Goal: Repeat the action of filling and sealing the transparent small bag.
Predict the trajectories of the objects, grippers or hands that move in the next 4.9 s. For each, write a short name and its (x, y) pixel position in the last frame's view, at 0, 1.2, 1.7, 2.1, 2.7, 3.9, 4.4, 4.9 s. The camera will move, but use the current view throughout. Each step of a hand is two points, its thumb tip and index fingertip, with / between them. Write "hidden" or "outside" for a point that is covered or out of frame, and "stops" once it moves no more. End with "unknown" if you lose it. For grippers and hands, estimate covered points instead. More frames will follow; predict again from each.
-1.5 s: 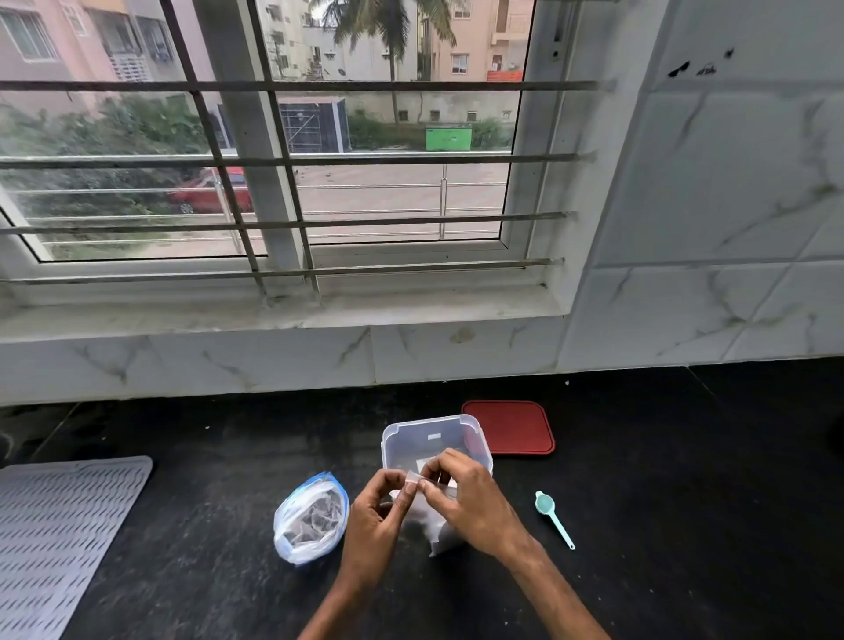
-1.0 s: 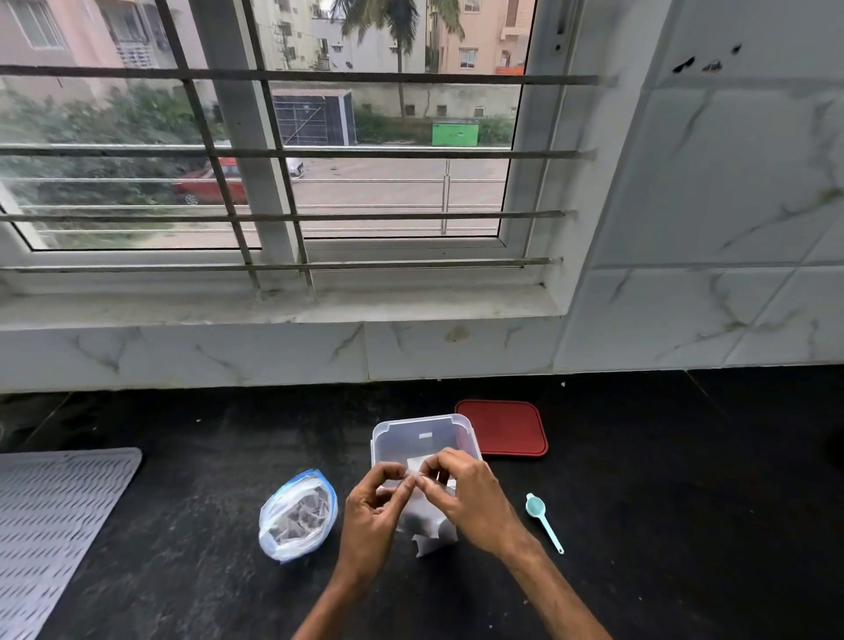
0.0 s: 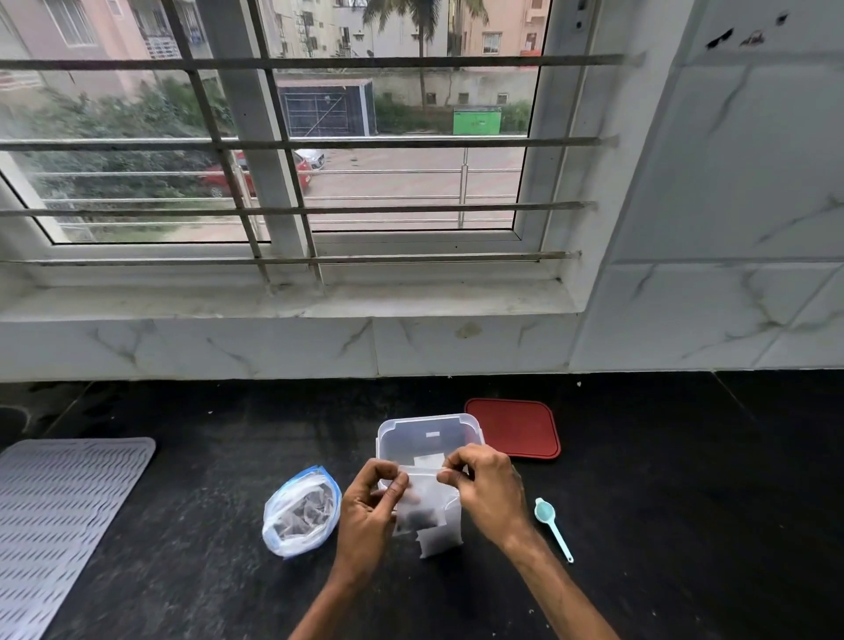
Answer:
small clear bag with black granules: (422, 500) (415, 495) (414, 492) (418, 489) (415, 489) (415, 486) stops
left hand: (409, 479)/(399, 483) (412, 473)/(408, 470) (406, 471)/(402, 472) (413, 475)/(408, 471) (405, 472)/(405, 469) (407, 468)/(405, 467) (417, 466)/(412, 464) (408, 465)/(403, 463)
right hand: (434, 473)/(445, 474) (418, 471)/(423, 468) (421, 473)/(425, 467) (421, 470)/(423, 465) (423, 468)/(429, 465) (429, 463)/(432, 459) (425, 464)/(429, 459) (438, 461)/(442, 461)

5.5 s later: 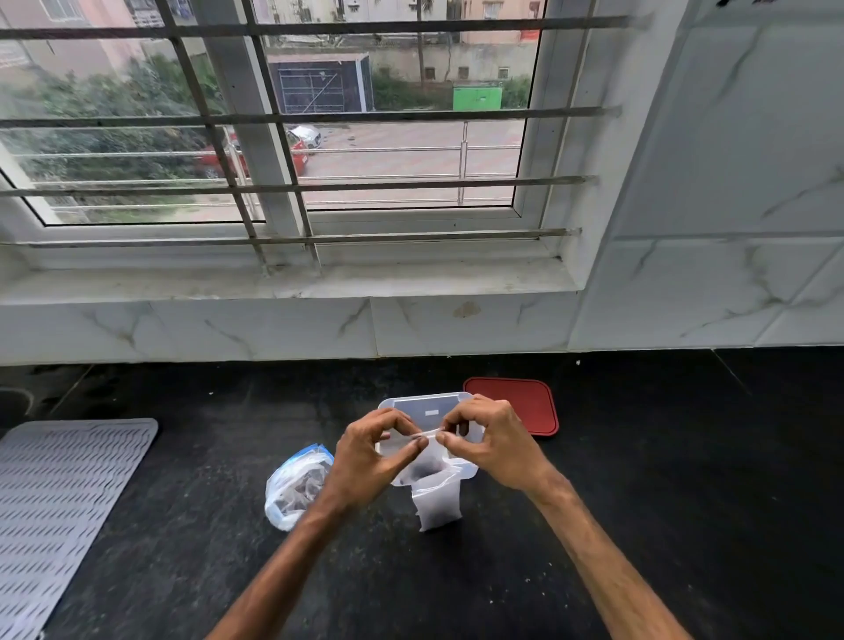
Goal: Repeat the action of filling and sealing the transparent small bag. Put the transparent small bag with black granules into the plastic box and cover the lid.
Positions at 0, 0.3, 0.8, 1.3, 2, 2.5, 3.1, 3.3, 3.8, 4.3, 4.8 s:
small clear bag with black granules: (425, 458) (420, 447) (421, 442) (423, 415) (404, 454) stops
small clear bag with tan contents: hidden hidden hidden hidden (432, 510) (440, 517) (436, 474) (433, 469) (443, 421) (443, 416) (443, 451)
left hand: (427, 440)/(419, 440) (402, 435)/(396, 435) (398, 429)/(393, 431) (357, 423)/(344, 390) (405, 511)/(402, 502) (441, 541)/(435, 508) (433, 464)/(428, 459) (427, 452)/(420, 452) (423, 411)/(420, 410) (411, 420)/(420, 414) (420, 440)/(438, 432)
right hand: (436, 435)/(440, 433) (436, 425)/(442, 425) (441, 428)/(441, 400) (416, 394)/(417, 390) (432, 476)/(436, 476) (457, 539)/(449, 524) (444, 459)/(445, 450) (438, 454)/(440, 446) (464, 407)/(467, 399) (466, 407)/(463, 409) (470, 445)/(454, 441)

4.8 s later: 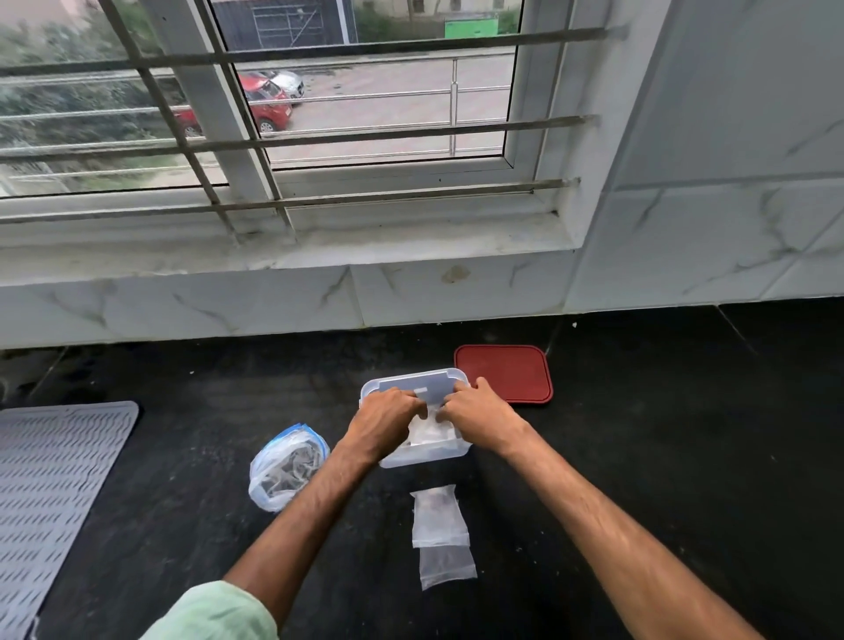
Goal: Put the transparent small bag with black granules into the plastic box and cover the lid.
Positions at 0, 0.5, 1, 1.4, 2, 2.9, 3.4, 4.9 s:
small clear bag with pale contents: (439, 516) (431, 519) (422, 476) (437, 522) (434, 500) (390, 407) (395, 448) (394, 437)
small transparent zip bag: (447, 565) (447, 565) (447, 565) (447, 565) (447, 565) (447, 565) (447, 565) (428, 430)
left hand: (407, 416)/(425, 407) (399, 429)/(413, 421) (409, 489)/(411, 460) (385, 479)/(393, 471) (427, 504)/(420, 480) (363, 410)/(369, 400) (392, 417)/(397, 412) (402, 458)/(374, 401)
right hand: (459, 418)/(443, 415) (437, 552)/(429, 512) (431, 472)/(421, 462) (415, 498)/(422, 491) (453, 503)/(440, 494) (410, 398)/(401, 400) (401, 439)/(397, 443) (433, 411)/(428, 407)

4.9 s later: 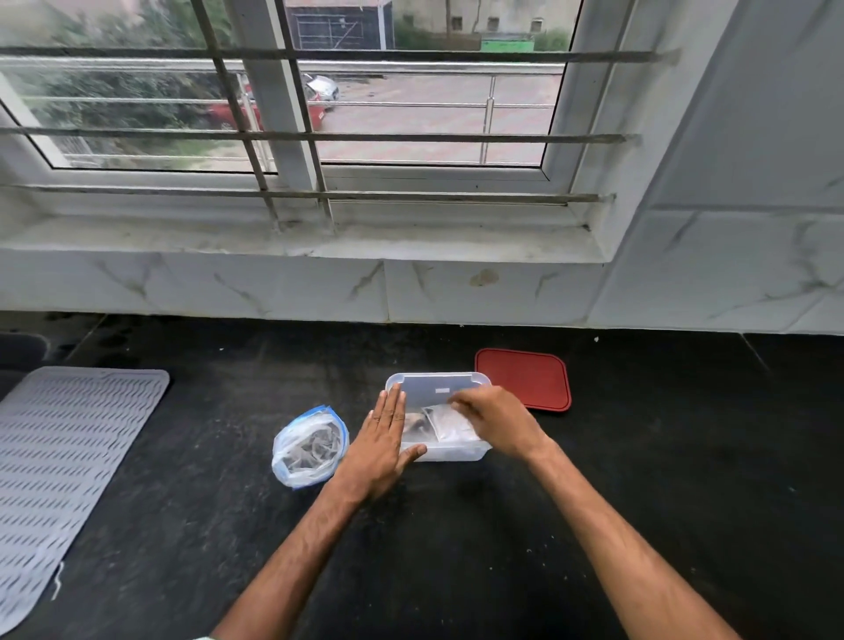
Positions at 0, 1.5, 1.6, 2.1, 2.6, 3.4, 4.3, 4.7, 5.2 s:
red plastic lid: (525, 377) (469, 446) (469, 443) (466, 441) (466, 442) (476, 449) (472, 430) (471, 427) (483, 423)
clear plastic box: (439, 417) (472, 490) (473, 488) (471, 490) (471, 490) (479, 501) (474, 479) (472, 477) (485, 469)
left hand: (425, 444)/(399, 390) (429, 430)/(408, 406) (425, 432)/(404, 407) (420, 427)/(409, 409) (414, 423)/(410, 406) (465, 426)/(431, 390) (465, 418)/(445, 384) (469, 419)/(446, 377) (476, 418)/(445, 373)
right hand: (456, 405)/(450, 401) (471, 409)/(457, 403) (469, 400)/(462, 401) (476, 409)/(484, 392) (474, 408)/(482, 395) (488, 419)/(505, 392) (473, 413)/(483, 377) (473, 412)/(484, 371) (552, 466)/(569, 461)

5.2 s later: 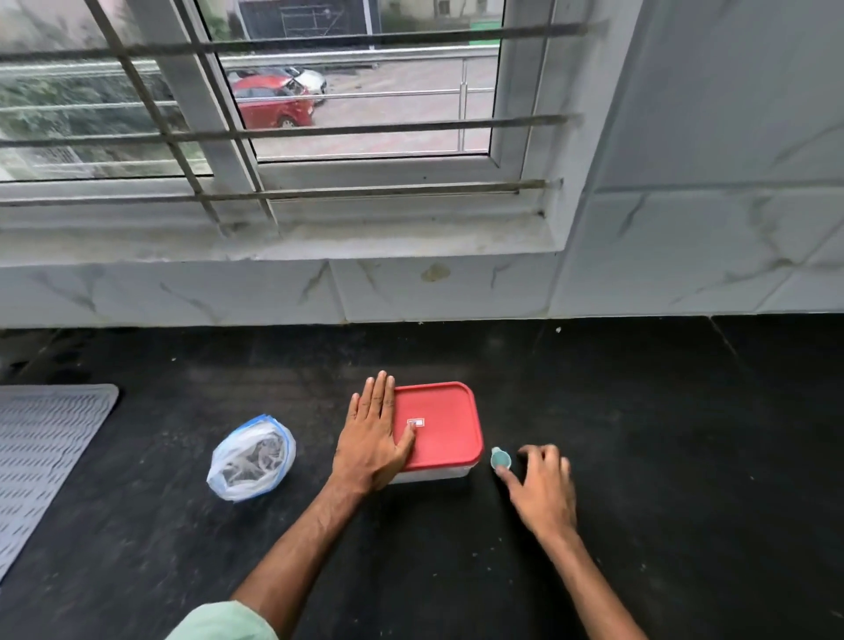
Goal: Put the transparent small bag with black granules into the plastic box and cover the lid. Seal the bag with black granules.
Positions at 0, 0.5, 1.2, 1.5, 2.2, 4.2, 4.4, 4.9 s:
light teal plastic scoop: (502, 462) (479, 370) (450, 395) (449, 406) stops
large clear bag with blue zip: (252, 458) (252, 458) (252, 458) (252, 458) (220, 445) (285, 434) (290, 430) (271, 455)
left hand: (413, 422)/(386, 375) (414, 417)/(387, 370) (395, 403)/(378, 357) (210, 421)/(193, 414) (175, 467)/(168, 461) (215, 406)/(222, 428) (215, 407)/(230, 431) (169, 421)/(170, 419)
right hand: (502, 466)/(521, 459) (475, 378)/(487, 389) (430, 412)/(451, 409) (280, 429)/(294, 417) (251, 429)/(263, 426) unknown

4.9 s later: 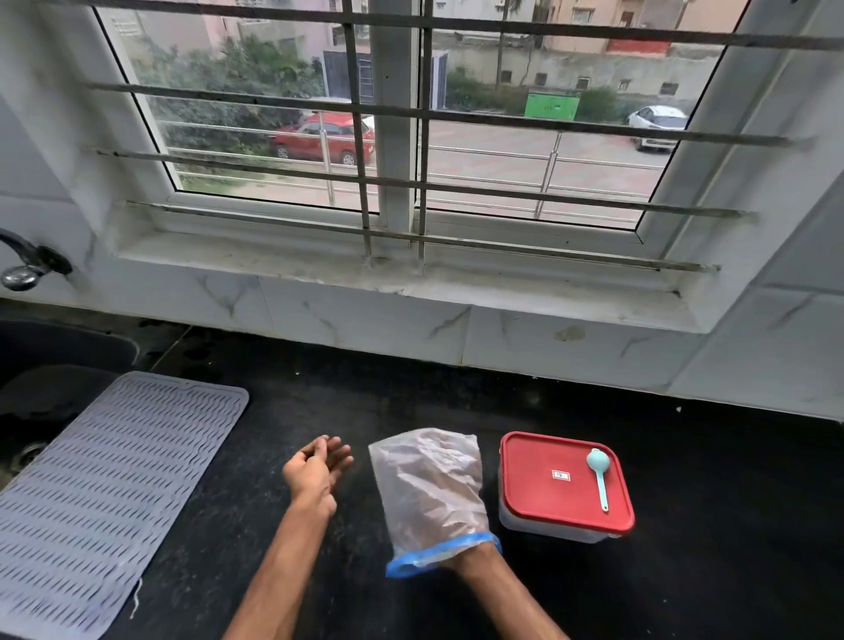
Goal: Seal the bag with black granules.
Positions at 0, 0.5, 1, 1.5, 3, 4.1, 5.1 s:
large clear bag with blue zip: (416, 493) (395, 516) (372, 499) (371, 525) (384, 498) (405, 499) (397, 499)
left hand: (325, 440)/(332, 439) (384, 446)/(384, 447) (315, 499)/(313, 495) (357, 454)/(362, 498) (339, 440)/(345, 451) (358, 440)/(360, 446) (389, 460)/(380, 431)

